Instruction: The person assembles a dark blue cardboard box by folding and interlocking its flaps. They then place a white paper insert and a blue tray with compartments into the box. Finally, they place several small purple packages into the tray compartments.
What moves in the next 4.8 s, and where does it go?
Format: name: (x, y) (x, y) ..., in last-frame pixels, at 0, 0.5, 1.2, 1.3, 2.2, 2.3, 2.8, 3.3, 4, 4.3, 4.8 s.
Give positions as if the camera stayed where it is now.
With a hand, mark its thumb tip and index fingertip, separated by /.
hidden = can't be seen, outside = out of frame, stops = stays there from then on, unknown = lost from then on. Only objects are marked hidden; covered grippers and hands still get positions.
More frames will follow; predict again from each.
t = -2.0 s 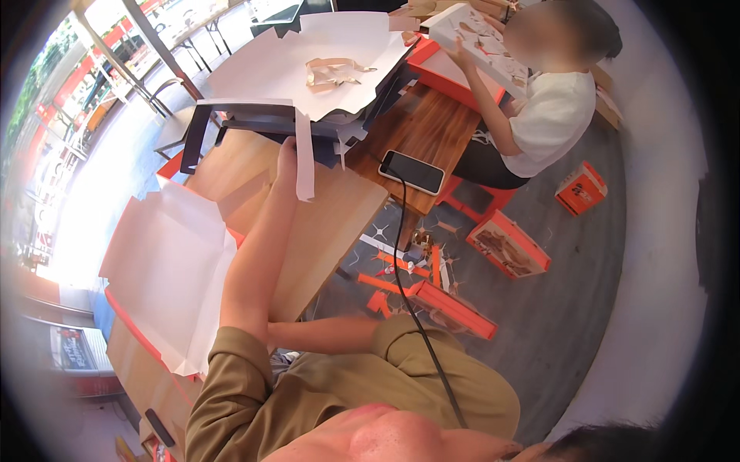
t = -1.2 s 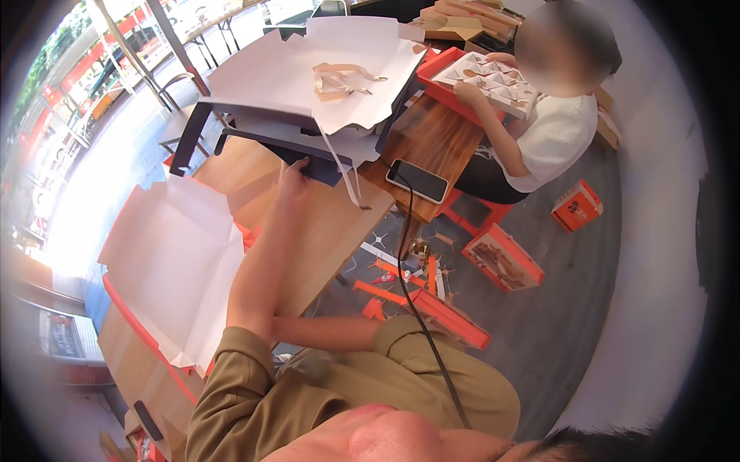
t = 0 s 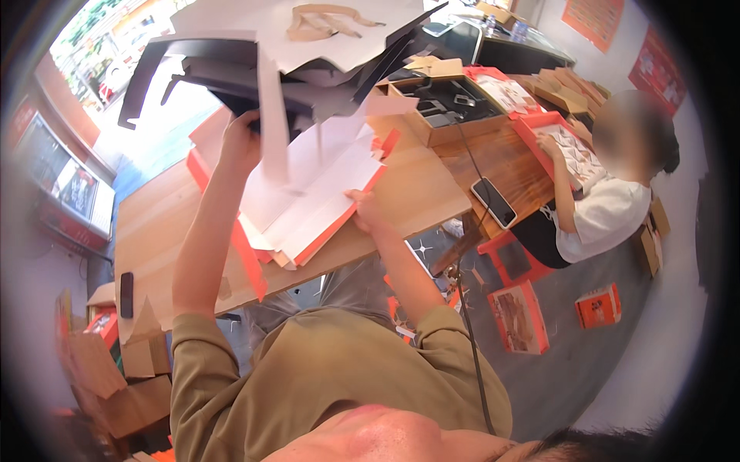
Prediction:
dark blue box blank with white inside: (303, 29) (156, 163) (206, 201) (211, 202) (215, 194) (216, 196) (230, 190) (233, 193) (220, 187) (220, 187) (197, 167)
stack of blue sheets and white compartment insert: (295, 92) (206, 224) (257, 227) (263, 228) (277, 220) (278, 219) (273, 215) (287, 205) (118, 226) stops
stack of orange and white box blanks: (306, 185) (333, 124) (454, 94) (449, 96) (434, 92) (433, 95) (428, 89) stops
bunch of beige ribbon handles: (326, 22) (163, 168) (210, 218) (215, 214) (219, 211) (220, 211) (226, 204) (225, 208) (220, 202) (220, 202) (211, 181)
left hand: (255, 104)/(262, 93) (167, 262)/(170, 250) (168, 282)/(170, 272) (167, 278)/(170, 268) (158, 275)/(162, 266) (159, 276)/(163, 267) (167, 289)/(171, 280) (158, 304)/(163, 295) (154, 305)/(158, 295) (157, 303)/(164, 294) (194, 293)/(181, 278)
right hand: (345, 184)/(340, 178) (389, 152)/(386, 142) (484, 139)/(483, 134) (478, 137)/(477, 132) (463, 129)/(493, 142) (463, 130)/(490, 140) (423, 165)/(448, 150) (213, 259)/(192, 254) (258, 238)/(215, 205) (264, 243)/(224, 227) (245, 192)/(224, 197)

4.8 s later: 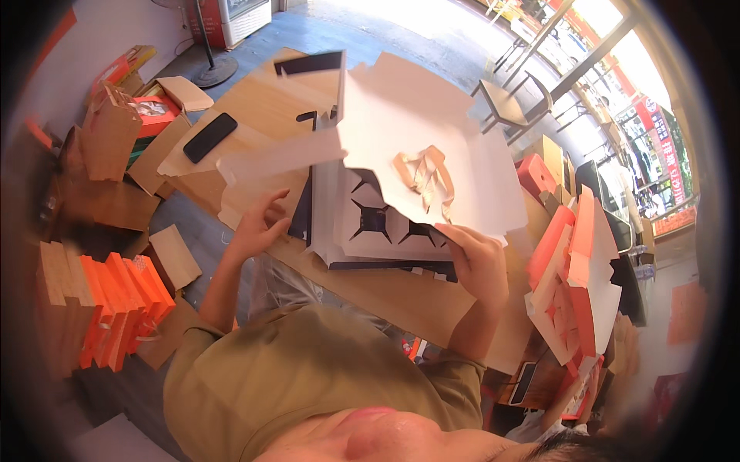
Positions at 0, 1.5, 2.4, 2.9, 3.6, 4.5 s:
dark blue box blank with white inside: (422, 144) (445, 197) (445, 197) (445, 197) (464, 181) (490, 183)
bunch of beige ribbon handles: (424, 177) (493, 205) (477, 190) (347, 255) (355, 174) (349, 187)
left hand: (286, 222)/(286, 193) (299, 224)/(315, 193) (260, 216)/(252, 191) (344, 244)/(347, 232) (345, 190)/(355, 158) (205, 147)/(195, 124)
right hand: (453, 243)/(438, 227) (467, 295)/(481, 257) (472, 197)/(473, 201) (370, 281)/(374, 247) (462, 296)/(469, 281) (488, 298)/(492, 289)

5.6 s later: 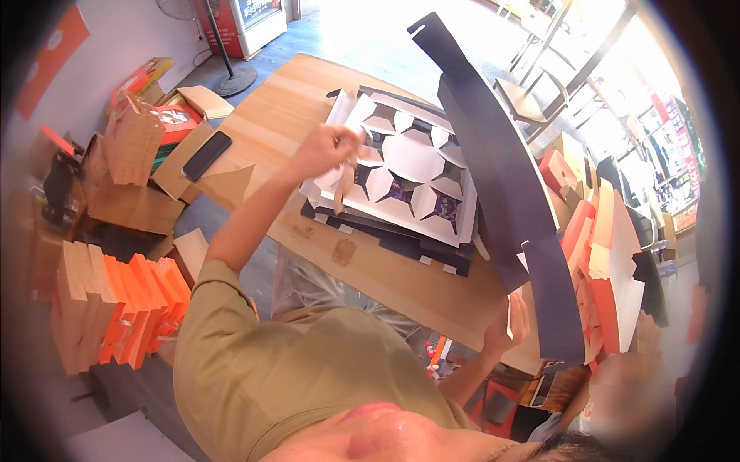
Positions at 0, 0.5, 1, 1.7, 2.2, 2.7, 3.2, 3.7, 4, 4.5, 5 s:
dark blue box blank with white inside: (503, 185) (511, 193) (525, 196) (544, 197) (494, 195) (520, 193) (500, 201) (501, 195) (479, 212) (474, 198) (485, 207)
stack of blue sheets and white compartment insert: (402, 167) (402, 167) (409, 167) (384, 145) (359, 116) (352, 108) (353, 104) (349, 102) (345, 91) (336, 86) (314, 84)
bunch of beige ribbon handles: (349, 167) (334, 127) (337, 130) (311, 138) hidden hidden hidden hidden hidden hidden hidden
left hand: (350, 146)/(353, 141) (338, 129)/(340, 118) (346, 138)/(349, 125) (405, 217)/(413, 182) (376, 175)/(380, 146) (351, 164)/(351, 130) (358, 147)/(359, 114) (424, 167)/(426, 149) (399, 159)/(399, 147) (391, 146)/(388, 137) (376, 142)/(371, 134)
right hand: (508, 300)/(513, 293) (510, 309)/(516, 302) (515, 312)/(521, 304) (521, 315)/(526, 315) (494, 306)/(501, 300) (501, 303)/(507, 302) (497, 306)/(502, 303) (487, 308)/(492, 302) (466, 307)/(473, 300) (471, 306)/(477, 298) (478, 311)/(484, 302)

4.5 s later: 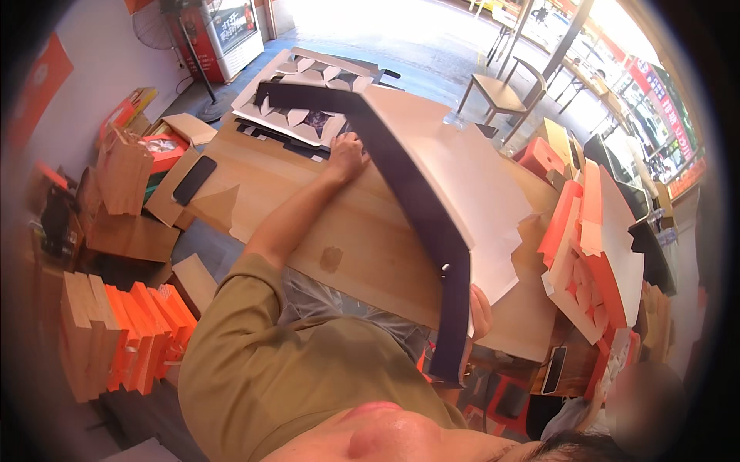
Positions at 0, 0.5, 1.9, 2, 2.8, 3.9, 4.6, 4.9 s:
dark blue box blank with white inside: (451, 191) (464, 198) (443, 209) (445, 207) (430, 202) (425, 208) (428, 205) (428, 203)
stack of blue sheets and white compartment insert: (306, 102) (286, 102) stops
left hand: (368, 153)/(363, 144) (352, 151)/(347, 143) (327, 230)/(342, 217) (330, 232)/(342, 218) (350, 251)/(353, 245) (365, 252)/(357, 243) (366, 271)/(365, 244) (368, 247)/(368, 231)
right hand: (463, 298)/(468, 290) (471, 303)/(476, 293) (430, 301)/(445, 284) (433, 297)/(446, 281) (447, 282)/(454, 273) (408, 291)/(430, 271) (411, 290)/(431, 281) (416, 274)/(434, 275)

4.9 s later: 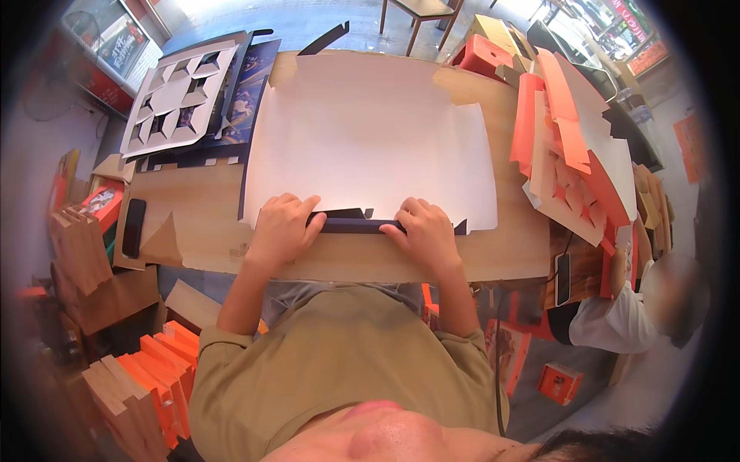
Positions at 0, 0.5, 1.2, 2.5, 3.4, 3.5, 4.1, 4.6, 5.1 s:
dark blue box blank with white inside: (370, 148) (359, 147) (384, 163) (404, 167) (391, 166) (393, 168) (387, 170) (383, 170) (378, 183)
left hand: (321, 220)/(315, 201) (275, 233)/(267, 218) (287, 203)/(274, 191) (302, 182)/(296, 150) (336, 236)/(336, 222) (336, 235)/(335, 222) (333, 233)/(332, 221) (336, 240)/(325, 222) (367, 293)/(362, 275)
right hand: (384, 229)/(404, 223) (383, 229)/(394, 212) (380, 246)/(380, 232) (363, 238)/(364, 220) (404, 291)/(408, 284) (415, 293)/(429, 278) (426, 285)/(436, 273) (454, 259)/(460, 245) (399, 272)/(409, 244)

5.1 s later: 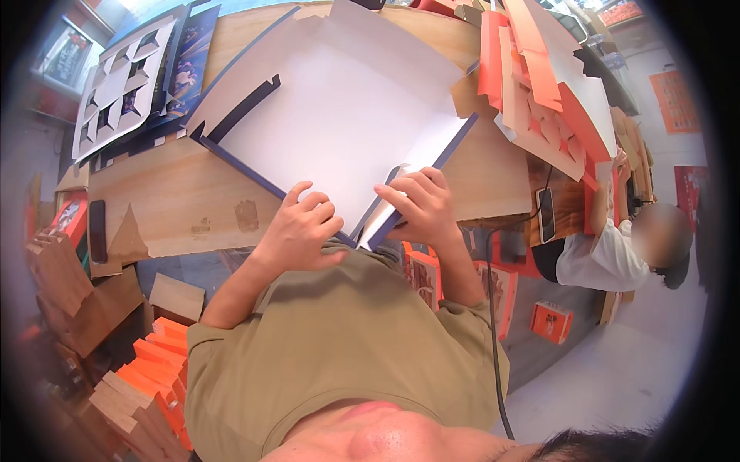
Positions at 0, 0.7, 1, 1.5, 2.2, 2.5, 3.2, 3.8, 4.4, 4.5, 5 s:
dark blue box blank with white inside: (335, 127) (334, 120) (323, 116) (321, 117) (312, 125) (308, 121) (308, 117) (308, 120) (315, 121) stops
left hand: (340, 247)/(332, 229) (325, 241)/(314, 236) (309, 245)/(305, 235) (301, 243)/(298, 232) (238, 243)/(237, 234) (237, 240)/(233, 229) (239, 239)/(236, 229) (240, 237)/(228, 227) (244, 240)/(232, 227) stops
right hand: (370, 220)/(377, 187) (436, 169)/(462, 122) (425, 161)/(443, 123) (424, 167)/(435, 137) (457, 141)/(460, 121) (438, 103)/(435, 84) (401, 127)/(395, 115) (410, 112)/(398, 94) (461, 191)/(427, 169) (457, 194)/(420, 170) (479, 165)/(463, 140)

